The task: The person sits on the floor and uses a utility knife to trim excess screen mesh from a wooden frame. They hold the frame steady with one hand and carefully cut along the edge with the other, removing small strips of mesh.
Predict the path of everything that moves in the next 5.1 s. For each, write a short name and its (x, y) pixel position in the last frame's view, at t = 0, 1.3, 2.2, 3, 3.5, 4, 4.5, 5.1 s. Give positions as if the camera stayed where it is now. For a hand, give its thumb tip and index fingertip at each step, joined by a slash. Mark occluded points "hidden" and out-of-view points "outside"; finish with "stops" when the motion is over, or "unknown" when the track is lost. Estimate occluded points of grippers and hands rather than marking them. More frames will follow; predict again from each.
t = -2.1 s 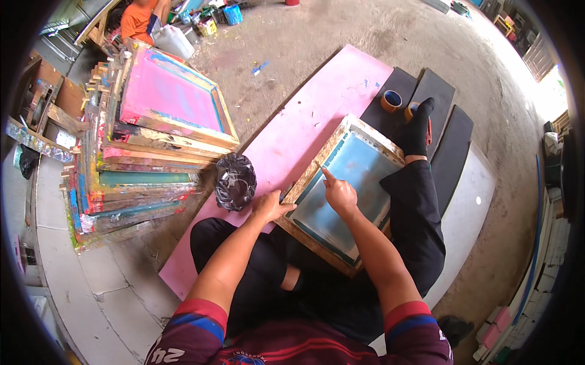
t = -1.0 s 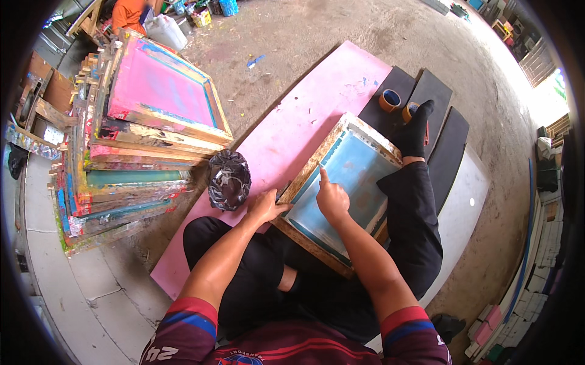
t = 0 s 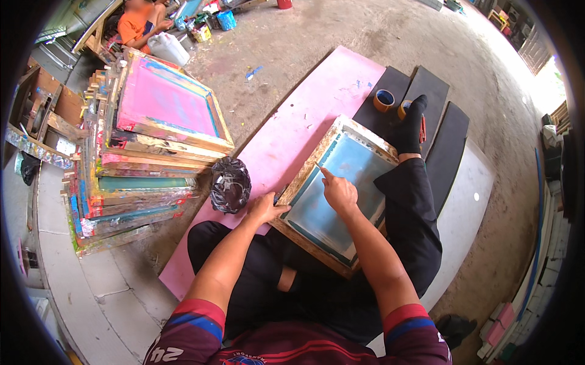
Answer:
right hand: (325, 181)/(323, 170) (320, 178)/(320, 169) (327, 186)/(325, 171) (326, 184)/(323, 173) (325, 179)/(324, 167) (321, 189)/(319, 178) (316, 187)/(314, 175) (322, 192)/(321, 180)

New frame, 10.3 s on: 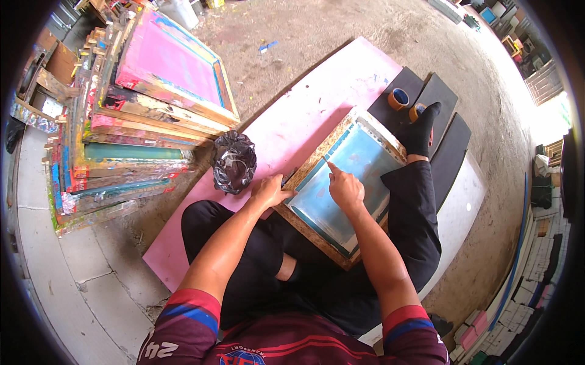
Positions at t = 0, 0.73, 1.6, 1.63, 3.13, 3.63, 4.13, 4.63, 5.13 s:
right hand: (333, 176)/(332, 165) (328, 176)/(328, 164) (332, 175)/(336, 185) (332, 175)/(337, 185) (330, 174)/(335, 185) (330, 175)/(338, 187) (328, 175)/(335, 188) (327, 173)/(331, 190) (331, 173)/(338, 185)

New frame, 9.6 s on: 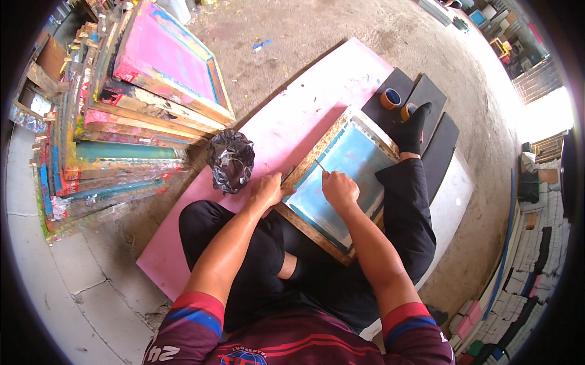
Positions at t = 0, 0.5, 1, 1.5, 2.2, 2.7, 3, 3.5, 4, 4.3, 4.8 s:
right hand: (326, 172)/(333, 183) (321, 171)/(327, 182) (320, 172)/(324, 184) (320, 169)/(321, 186) (321, 175)/(329, 187) (317, 176)/(326, 188) (317, 176)/(326, 187) (315, 174)/(320, 190) (322, 175)/(331, 186) stops

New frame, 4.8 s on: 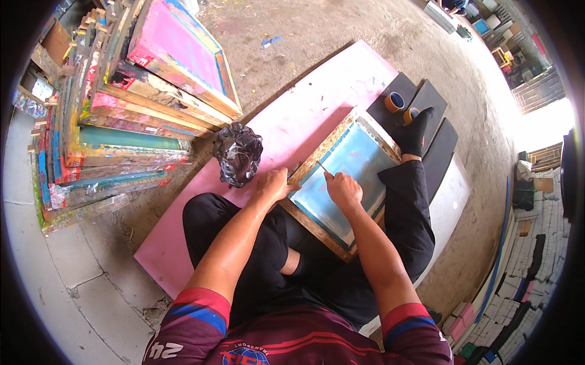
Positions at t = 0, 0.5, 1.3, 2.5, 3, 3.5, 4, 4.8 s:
thin utility knife: (324, 170) (321, 168) (319, 168) (323, 171) (322, 171) (320, 172) (321, 172) (314, 176)
right hand: (328, 173)/(336, 185) (323, 172)/(330, 185) (321, 173)/(325, 187) (327, 178)/(332, 185) (324, 176)/(328, 185) (322, 175)/(325, 186) (321, 176)/(325, 186) (317, 183)/(318, 184)

